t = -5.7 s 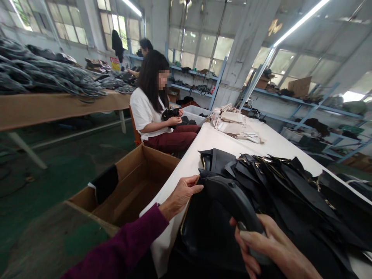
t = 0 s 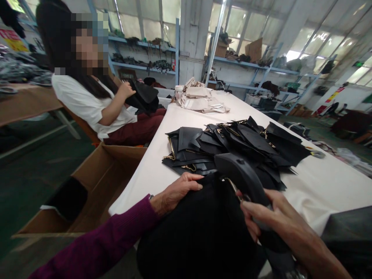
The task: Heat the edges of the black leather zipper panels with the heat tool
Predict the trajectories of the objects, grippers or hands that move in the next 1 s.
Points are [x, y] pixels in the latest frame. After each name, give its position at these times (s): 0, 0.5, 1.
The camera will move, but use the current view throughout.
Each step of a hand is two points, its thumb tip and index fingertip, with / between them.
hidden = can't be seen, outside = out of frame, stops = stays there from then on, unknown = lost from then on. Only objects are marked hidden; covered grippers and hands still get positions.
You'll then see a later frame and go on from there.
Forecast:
black handheld heat tool: [251, 186] [263, 191] [274, 196]
black leather zipper panel: [195, 231] [201, 191] [201, 205]
left hand: [202, 187]/[209, 182] [178, 165]/[179, 156] [194, 158]/[195, 158]

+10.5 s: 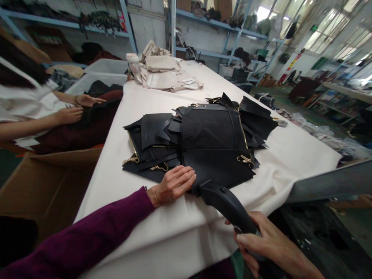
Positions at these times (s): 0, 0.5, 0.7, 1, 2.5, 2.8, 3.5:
black handheld heat tool: [231, 209] [246, 236] [253, 234] [264, 231] [264, 208] [269, 206] [266, 199]
black leather zipper panel: [214, 147] [213, 150] [205, 159] [210, 160] [207, 161] [207, 160] [205, 159]
left hand: [192, 182]/[197, 178] [184, 182]/[190, 179] [168, 189]/[176, 186] [200, 175]/[209, 173] [219, 195]/[217, 197] [218, 192]/[215, 196] [218, 191]/[214, 196]
right hand: [236, 235]/[228, 224] outside/[250, 248] unknown

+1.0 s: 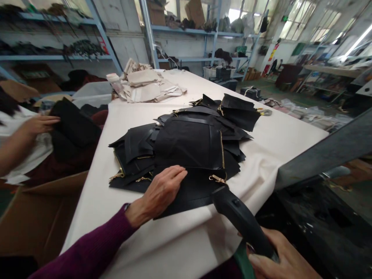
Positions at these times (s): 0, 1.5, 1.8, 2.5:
black handheld heat tool: [244, 222] [238, 199] [240, 196] [240, 189]
left hand: [179, 178]/[188, 174] [202, 194]/[201, 196] [201, 192]/[199, 196] [200, 190]/[198, 196]
right hand: [248, 256]/[250, 259] [238, 222]/[250, 237] [238, 214]/[253, 234] [235, 198]/[247, 214]

